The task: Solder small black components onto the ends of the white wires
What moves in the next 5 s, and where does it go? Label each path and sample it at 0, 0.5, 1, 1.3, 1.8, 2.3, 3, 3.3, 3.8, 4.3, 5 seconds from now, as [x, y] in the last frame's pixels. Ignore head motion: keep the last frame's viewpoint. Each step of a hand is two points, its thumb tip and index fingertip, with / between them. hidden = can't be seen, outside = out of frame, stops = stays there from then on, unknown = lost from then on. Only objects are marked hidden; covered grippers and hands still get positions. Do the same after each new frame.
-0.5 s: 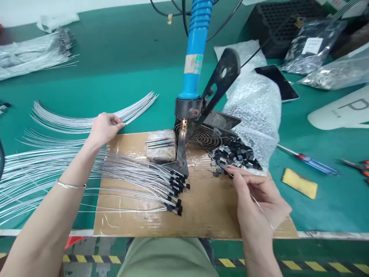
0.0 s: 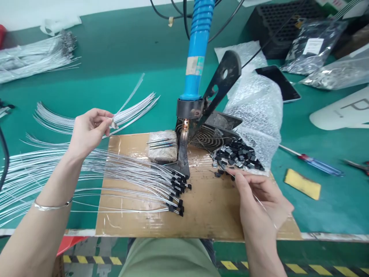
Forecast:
thin silver solder wire: [255, 197] [256, 214] [216, 219] [217, 217] [206, 218] [213, 188] [209, 202] stops
small bunch of white wires: [104, 123] [99, 186] [116, 190] [115, 193] [116, 182] [117, 180] [120, 180] [120, 179] [121, 178] [122, 179] [121, 182]
left hand: [116, 118]/[115, 120] [115, 159]/[116, 156] [112, 188]/[115, 192] [109, 188]/[109, 195] [168, 201]/[175, 196] [172, 188]/[171, 197] [172, 187]/[172, 195] [173, 188]/[173, 197] [173, 189]/[173, 197] [172, 187]/[172, 194] [173, 187]/[174, 193]
right hand: [237, 172]/[239, 182] [233, 186]/[225, 199] [181, 204]/[186, 213] [183, 200]/[190, 213] [181, 200]/[182, 207] [233, 177]/[196, 182] [181, 190]/[179, 188] [182, 189]/[178, 190] [185, 188]/[181, 193] [186, 186]/[181, 189] [181, 187]/[180, 188]

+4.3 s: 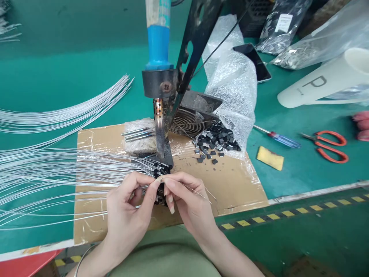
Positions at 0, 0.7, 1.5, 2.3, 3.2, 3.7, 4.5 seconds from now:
thin silver solder wire: [193, 190] [191, 190] [193, 187] [193, 190] [234, 178] [197, 182] [200, 194]
small bunch of white wires: [89, 185] [89, 189] [89, 185] [91, 188] [88, 189] [90, 187] [97, 182]
small black component: hidden hidden hidden [215, 161] [216, 161] [174, 175] [168, 176]
left hand: [153, 182]/[154, 189] [154, 182]/[156, 188] [154, 184]/[157, 191] [154, 181]/[155, 186] [151, 178]/[150, 182] [151, 177]/[150, 182] [160, 181]/[160, 185]
right hand: [166, 180]/[162, 184] [162, 182]/[161, 182] [166, 181]/[165, 185] [167, 181]/[162, 182] [218, 159]/[216, 162] [173, 169]/[170, 174] [169, 173]/[163, 176]

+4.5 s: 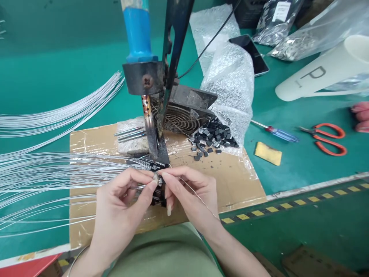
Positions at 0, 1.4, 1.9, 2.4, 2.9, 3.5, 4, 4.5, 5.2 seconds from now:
small bunch of white wires: [88, 187] [88, 180] [87, 175] [85, 174] [84, 174] [82, 175] stops
small black component: [160, 178] [156, 162] stops
left hand: [155, 183]/[155, 187] [154, 172]/[153, 176] [152, 167]/[151, 171] [152, 165]/[150, 167] [151, 165]/[149, 167] [149, 164]/[148, 168] [149, 164]/[148, 168] stops
right hand: [163, 174]/[157, 177] [174, 179]/[179, 190] [171, 174]/[178, 184] [170, 172]/[179, 184] [170, 172]/[178, 185] [170, 172]/[177, 183] stops

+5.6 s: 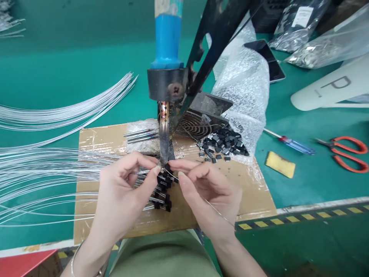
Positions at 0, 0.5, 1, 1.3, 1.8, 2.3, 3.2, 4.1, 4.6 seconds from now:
thin silver solder wire: [201, 197] [200, 199] [199, 200] [198, 201] [198, 203] stops
right hand: [176, 176]/[183, 188] [176, 176]/[182, 188] [176, 176]/[181, 188] [176, 178]/[181, 191] [174, 179]/[180, 190] [174, 178]/[180, 190] [174, 179]/[178, 189] [173, 180]/[176, 189] [173, 178]/[175, 187]

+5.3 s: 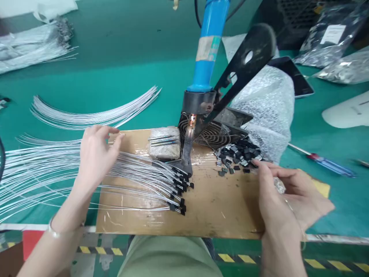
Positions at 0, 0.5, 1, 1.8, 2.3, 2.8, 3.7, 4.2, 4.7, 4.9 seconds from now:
thin silver solder wire: [285, 201] [287, 200] [305, 215] [270, 218] [228, 229] [214, 223] [217, 204] [216, 210] [219, 209] [221, 209]
small bunch of white wires: hidden [102, 119] [89, 146] [99, 180] [107, 208] [107, 193] [116, 185] [118, 186] [119, 186] [120, 184]
left hand: [125, 136]/[122, 135] [120, 118]/[113, 121] [94, 146]/[93, 152] unknown
right hand: [259, 164]/[263, 174] [258, 162]/[262, 173] [289, 173]/[288, 183] [274, 198]/[235, 202] [178, 213]/[190, 223] [182, 206]/[187, 218] [203, 188]/[188, 194] [184, 197]/[182, 197] [188, 199]/[185, 200] [188, 199]/[186, 203]

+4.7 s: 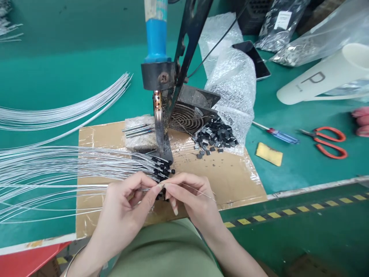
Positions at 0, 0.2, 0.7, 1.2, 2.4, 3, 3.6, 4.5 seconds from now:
thin silver solder wire: [195, 190] [197, 190] [195, 188] [195, 187] [192, 189] [192, 188] [193, 187] [249, 172]
left hand: [159, 186]/[160, 198] [158, 187]/[159, 200] [156, 185]/[159, 197] [155, 185]/[159, 194] [157, 182]/[159, 189] [157, 182]/[160, 188] [156, 183]/[158, 190] [155, 179]/[156, 184]
right hand: [166, 187]/[163, 189] [165, 187]/[165, 191] [166, 184]/[164, 187] [166, 181]/[163, 186] [164, 182]/[163, 184] [166, 180]/[165, 183] [167, 179]/[163, 184] [221, 150]/[222, 149]

